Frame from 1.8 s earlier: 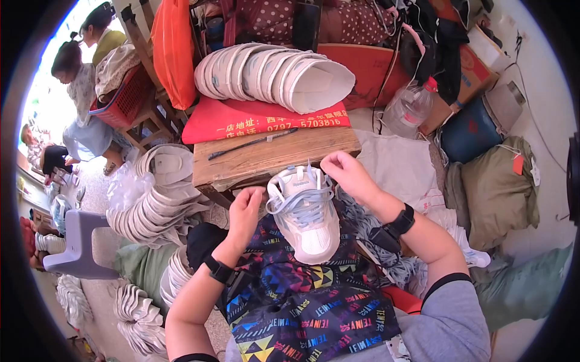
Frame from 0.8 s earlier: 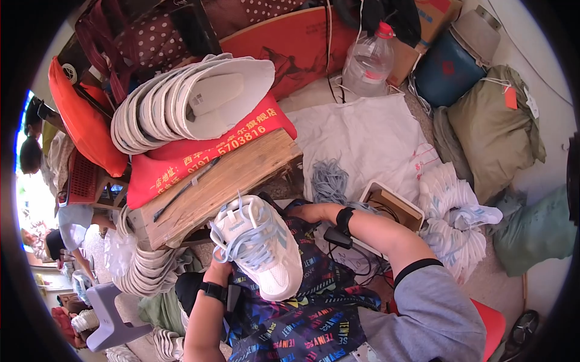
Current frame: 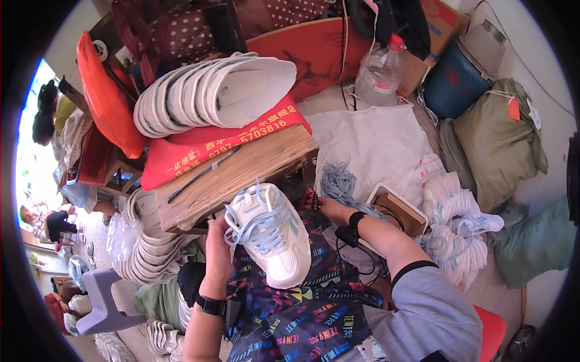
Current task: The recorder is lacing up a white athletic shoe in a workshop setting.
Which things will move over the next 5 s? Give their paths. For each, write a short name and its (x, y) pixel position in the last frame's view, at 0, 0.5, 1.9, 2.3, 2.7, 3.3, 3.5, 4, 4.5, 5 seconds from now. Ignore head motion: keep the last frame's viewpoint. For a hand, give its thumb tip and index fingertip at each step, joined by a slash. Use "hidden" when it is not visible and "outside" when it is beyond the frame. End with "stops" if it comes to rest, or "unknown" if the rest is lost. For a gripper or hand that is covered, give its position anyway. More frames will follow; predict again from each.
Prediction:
white sneaker upper with blue laces: (269, 235) (248, 244) (175, 283) (181, 277) (178, 278) (182, 280) (178, 277) (188, 248) (273, 223) (285, 230)
left hand: (214, 217)/(235, 211) (205, 241)/(213, 220) (138, 286)/(145, 258) (141, 278)/(151, 253) (135, 276)/(145, 252) (137, 272)/(148, 256) (129, 270)/(142, 247) (129, 238)/(149, 218) (231, 201)/(227, 188) (217, 205)/(248, 190)
right hand: (313, 209)/(308, 205) (321, 224)/(319, 225) (295, 202)/(286, 179) (296, 199)/(301, 192) (302, 276)/(304, 255) (308, 279)/(324, 270) (304, 296)/(328, 290) (336, 341)/(348, 338) (337, 320)/(344, 319) (281, 187)/(274, 181)

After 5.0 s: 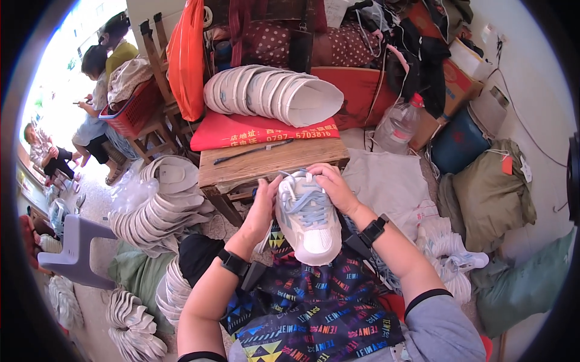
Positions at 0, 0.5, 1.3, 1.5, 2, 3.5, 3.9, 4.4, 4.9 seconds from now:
white sneaker upper with blue laces: (308, 217) (312, 213) (309, 213) (304, 193) hidden hidden hidden hidden hidden
white sneaker upper with blue stripes: hidden hidden (239, 239) (238, 227) (307, 189) (310, 209) (305, 211) (313, 207) (312, 207)
left hand: (260, 178)/(282, 179) (270, 231)/(269, 232) (237, 217)/(236, 226) (217, 202)/(231, 207) (216, 183)/(227, 180) (293, 184)/(285, 165) (270, 199)/(268, 188) (276, 201)/(273, 188) (280, 209)/(281, 203)
right hand: (315, 180)/(309, 175) (321, 175)/(316, 175) (322, 173)/(320, 170) (281, 245)/(273, 221) (322, 141)/(304, 143) (374, 222)/(372, 225) (357, 235)/(360, 235) (370, 218)/(369, 219) (367, 220)/(371, 221)

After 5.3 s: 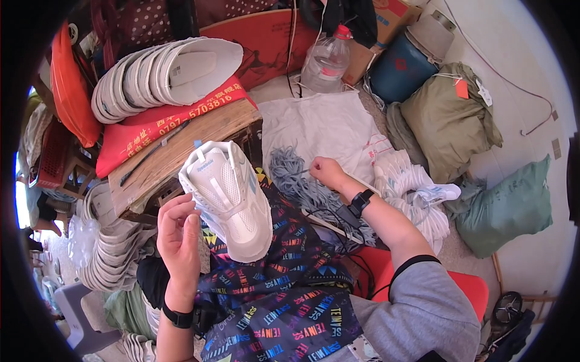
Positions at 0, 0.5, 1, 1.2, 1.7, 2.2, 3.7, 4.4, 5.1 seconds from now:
light blue shoelace: (310, 170) (245, 209) (263, 191) (238, 227) (233, 220) (248, 197) (239, 200) (244, 200) (248, 203)
left hand: (193, 217)/(194, 208) (238, 209)/(242, 182) (214, 243)/(223, 247) (237, 231)/(244, 240) (232, 226)/(240, 236) (227, 222)/(229, 209) (221, 212)/(217, 201) (116, 310)/(118, 307) (113, 319)/(113, 313)
right hand: (309, 168)/(308, 170) (256, 195)/(245, 196) (321, 142)/(315, 133) (247, 202)/(233, 191) (243, 222)/(237, 214) (246, 199)/(249, 193) (239, 202)/(241, 196) (334, 171)/(331, 172) (403, 180)/(399, 181)

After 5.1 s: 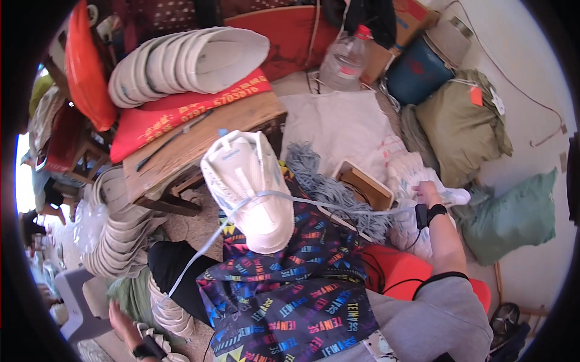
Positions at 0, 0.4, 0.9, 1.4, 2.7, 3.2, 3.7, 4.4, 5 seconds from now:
left hand: (114, 302)/(114, 295) (198, 201)/(200, 187) (221, 200)/(225, 192) (243, 207)/(244, 209) (250, 209)/(243, 202) (246, 177)/(246, 182) (260, 192)/(256, 190) (256, 190)/(256, 188) (252, 195)/(245, 183)
right hand: (418, 184)/(414, 184) (284, 175)/(282, 177) (281, 189)/(288, 193) (287, 196)/(288, 189) (284, 191)/(266, 176) (285, 190)/(270, 174) (283, 193)/(276, 177) (265, 164)/(268, 172) (265, 182)/(259, 171)

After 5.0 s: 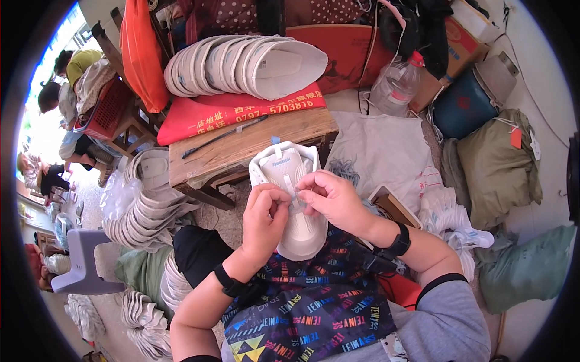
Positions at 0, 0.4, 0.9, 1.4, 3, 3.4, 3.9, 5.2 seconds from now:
light blue shoelace: (297, 201) (296, 200) (286, 195) (347, 189) (291, 201) (271, 195) (258, 171) (298, 199)
left hand: (288, 205)/(284, 193) (291, 204)/(285, 195) (268, 190)/(270, 170) (295, 241)/(309, 238) (252, 211)/(255, 217) (195, 138)/(199, 161) (167, 92)/(185, 125) (132, 217)/(132, 214)
right hand: (303, 196)/(299, 185) (302, 197)/(299, 187) (284, 142)/(287, 144) unknown

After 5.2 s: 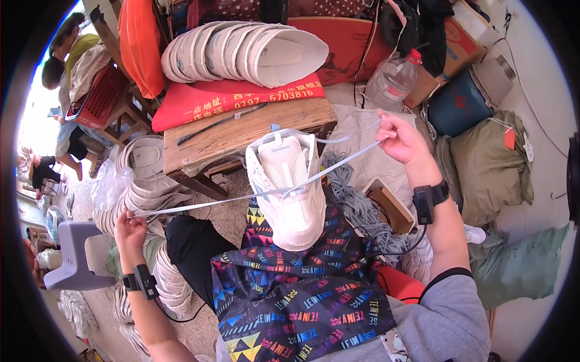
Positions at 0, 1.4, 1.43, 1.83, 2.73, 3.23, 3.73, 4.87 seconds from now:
left hand: (119, 214)/(120, 211) (265, 199)/(268, 209) (265, 199)/(268, 209) (265, 194)/(267, 208) (268, 197)/(264, 191) (275, 181)/(271, 184) (290, 184)/(287, 183) (285, 177)/(286, 175)
right hand: (384, 113)/(379, 106) (317, 187)/(320, 196) (316, 188)/(319, 197) (312, 185)/(319, 189) (313, 189)/(307, 173) (319, 191)/(309, 180) (319, 193)/(309, 178) (306, 189)/(309, 180)

